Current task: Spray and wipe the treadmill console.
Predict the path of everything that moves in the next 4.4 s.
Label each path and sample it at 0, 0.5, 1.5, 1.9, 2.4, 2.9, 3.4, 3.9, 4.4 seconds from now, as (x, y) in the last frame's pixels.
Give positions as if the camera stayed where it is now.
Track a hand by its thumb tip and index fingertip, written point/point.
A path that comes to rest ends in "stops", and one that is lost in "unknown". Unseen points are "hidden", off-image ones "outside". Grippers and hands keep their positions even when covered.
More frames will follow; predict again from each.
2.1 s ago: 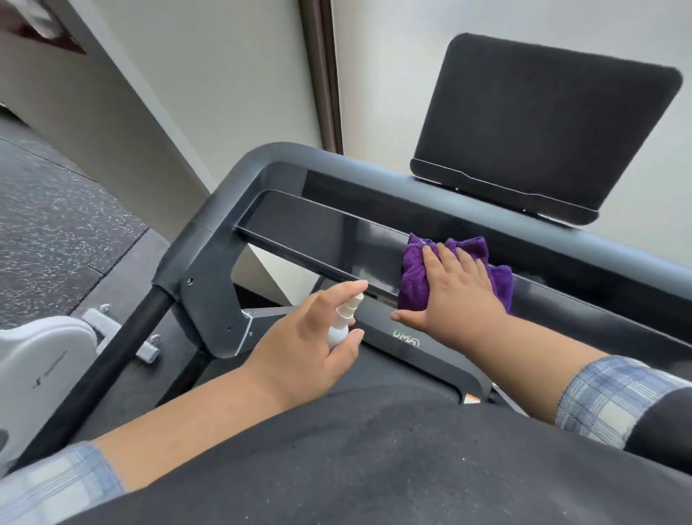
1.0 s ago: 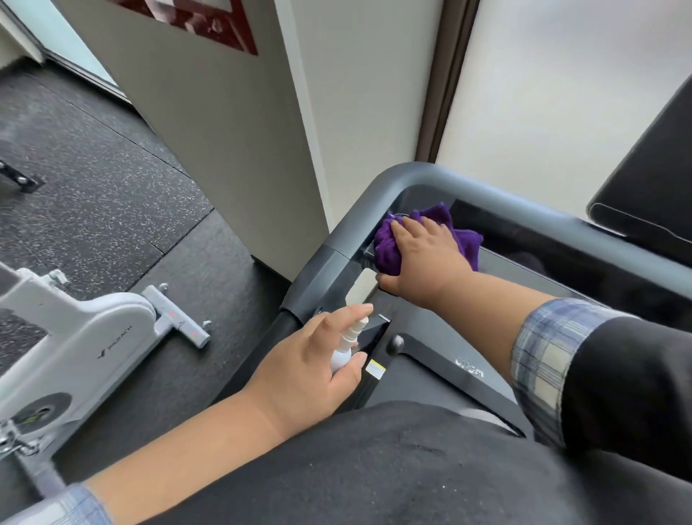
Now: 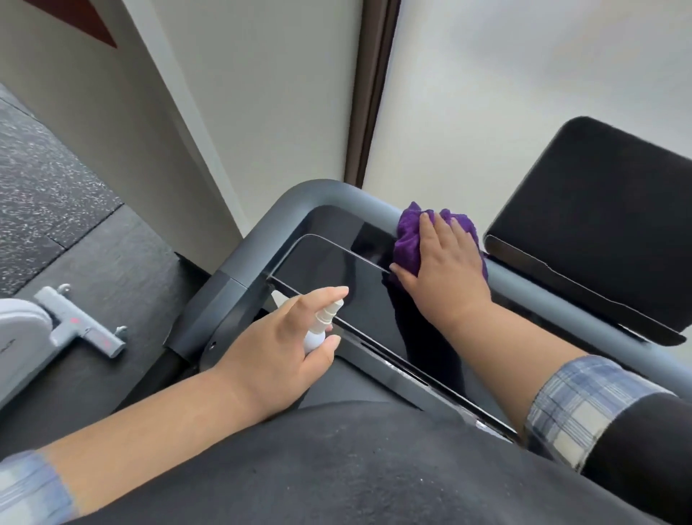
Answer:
small white spray bottle with blue label: (316, 334) (257, 352) (206, 397) (182, 434) (274, 417) (257, 382) (208, 277) hidden hidden
purple towel: (427, 238) (323, 190) (201, 303) (297, 201) (309, 203) (422, 241) (312, 292) (354, 342) (411, 338)
left hand: (335, 342)/(345, 291) (281, 354)/(276, 296) (235, 387)/(225, 332) (216, 426)/(203, 366) (298, 417)/(308, 360) (286, 380)/(288, 328) (221, 299)/(214, 257) (306, 234)/(304, 191) (376, 221)/(383, 180)
right hand: (392, 260)/(428, 212) (302, 214)/(315, 171) (211, 340)/(190, 307) (274, 222)/(280, 199) (286, 225)/(297, 194) (403, 248)/(423, 228) (304, 298)/(318, 261) (346, 348)/(352, 306) (412, 346)/(404, 299)

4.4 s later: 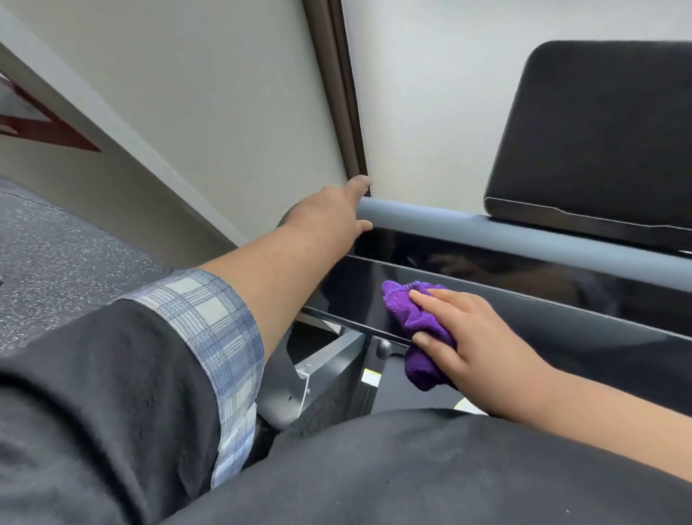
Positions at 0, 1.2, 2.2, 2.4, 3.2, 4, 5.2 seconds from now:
small white spray bottle with blue label: hidden (278, 367) (211, 426) (236, 409) (341, 354) (391, 299) (500, 328)
purple towel: (422, 328) (325, 216) (274, 233) (245, 312) (401, 226) (364, 216) (546, 283)
left hand: (366, 221)/(361, 180) (304, 358)/(281, 316) (239, 416)/(216, 368) (265, 401)/(237, 350) (364, 353)/(345, 305) (415, 304)/(401, 254) (519, 348)/(569, 291)
right hand: (419, 336)/(409, 290) (309, 221)/(317, 198) (263, 260)/(265, 243) (231, 361)/(225, 336) (387, 242)/(398, 196) (358, 236)/(364, 195) (528, 305)/(544, 267)

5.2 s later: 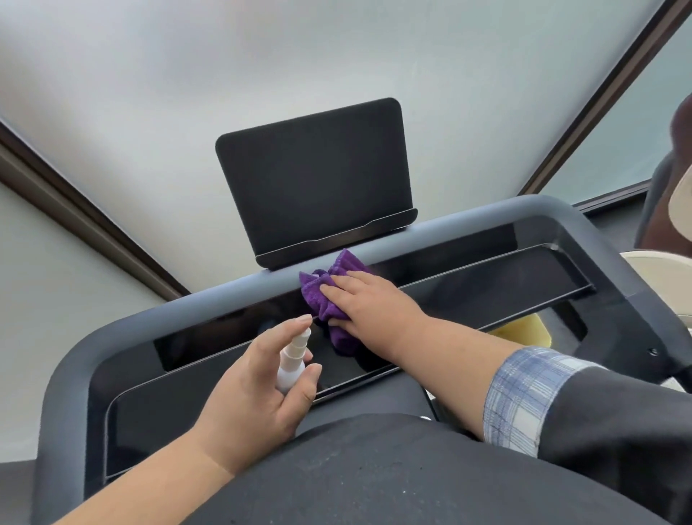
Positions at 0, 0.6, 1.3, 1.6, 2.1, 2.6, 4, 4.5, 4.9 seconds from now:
small white spray bottle with blue label: (290, 370) (412, 302) (437, 285) (491, 274) (483, 272) (531, 262) (604, 275) (598, 260) (594, 250)
purple towel: (333, 296) (424, 241) (418, 249) (491, 225) (468, 227) (549, 220) (608, 269) outside outside
left hand: (316, 372)/(313, 314) (430, 311)/(432, 260) (446, 289)/(449, 244) (497, 281)/(513, 234) (492, 283)/(509, 235) (537, 275)/(564, 230) (608, 292)/(638, 248) (650, 310)/(682, 275) (643, 306)/(655, 278)
right hand: (331, 319)/(326, 284) (416, 263)/(418, 235) (414, 271)/(404, 237) (484, 235)/(480, 204) (442, 247)/(431, 212) (541, 225)/(554, 199) (591, 279)/(618, 242) outside outside

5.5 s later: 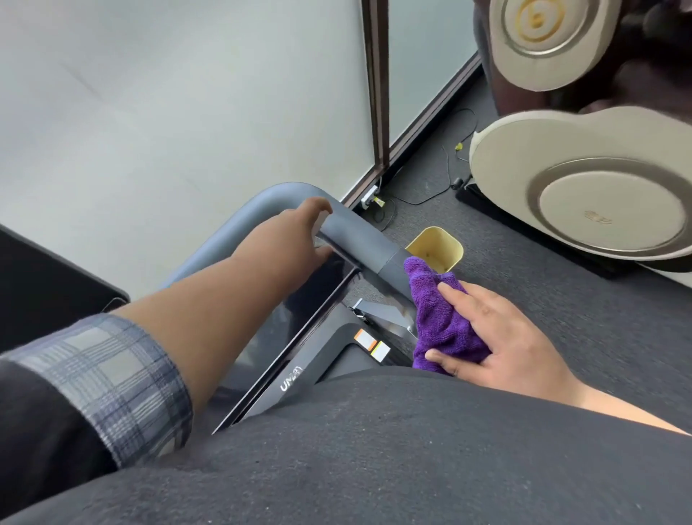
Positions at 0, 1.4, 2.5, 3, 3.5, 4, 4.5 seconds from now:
small white spray bottle with blue label: (319, 225) hidden hidden (164, 324) (175, 393) (171, 395) (197, 359)
purple towel: (443, 319) (328, 315) (330, 322) (331, 232) (191, 275) (230, 248) (217, 247)
left hand: (328, 241)/(323, 203) (223, 251)/(201, 216) (217, 269)/(198, 247) (189, 312)/(136, 278) (207, 375)/(158, 341) (207, 380)/(171, 349) (232, 348)/(205, 310)
right hand: (434, 347)/(441, 279) (326, 350)/(312, 282) (327, 354)/(313, 287) (318, 265)/(334, 195) (196, 305)/(163, 267) (220, 271)/(212, 224) (209, 281)/(198, 232)

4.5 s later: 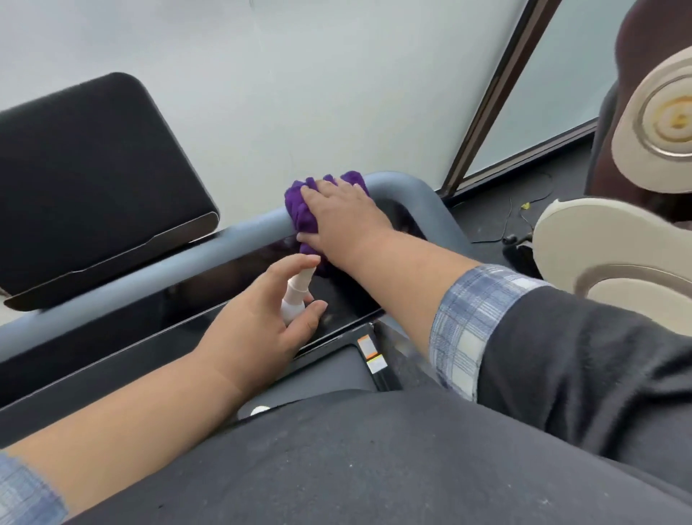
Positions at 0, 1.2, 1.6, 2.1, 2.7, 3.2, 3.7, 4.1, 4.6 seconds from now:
small white spray bottle with blue label: (293, 304) (406, 279) (438, 279) (359, 286) (243, 331) (264, 331) (279, 331) (330, 412) outside
purple towel: (317, 206) (425, 226) (488, 318) (428, 239) (275, 229) (381, 205) (464, 312) (452, 470) outside
left hand: (323, 307)/(323, 263) (430, 293)/(447, 253) (462, 293)/(475, 251) (384, 301)/(400, 258) (273, 328)/(266, 286) (294, 330)/(289, 284) (315, 342)/(312, 292) (359, 442)/(393, 383) outside
right hand: (298, 234)/(305, 185) (410, 243)/(445, 201) (464, 333)/(510, 284) (409, 247)/(443, 204) (264, 265)/(260, 206) (366, 219)/(384, 172) (437, 320)/(476, 278) (446, 441)/(515, 409) outside

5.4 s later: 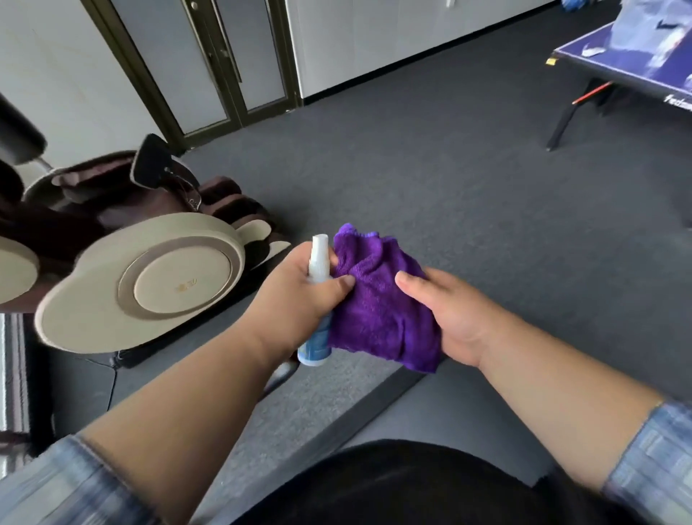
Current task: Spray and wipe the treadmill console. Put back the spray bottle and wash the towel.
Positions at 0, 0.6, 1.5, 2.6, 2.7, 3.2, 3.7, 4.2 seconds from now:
small white spray bottle with blue label: (317, 308) (349, 219) (288, 177) (40, 270) (24, 281) outside outside outside
purple towel: (382, 303) (398, 202) (313, 164) (38, 251) (18, 264) outside outside outside
left hand: (356, 281)/(339, 271) (371, 192)/(360, 187) (293, 157)/(288, 155) (19, 258)/(7, 262) outside outside outside outside
right hand: (388, 279)/(376, 277) (397, 176)/(395, 178) (307, 156)/(305, 152) (24, 253)/(5, 258) outside outside outside outside

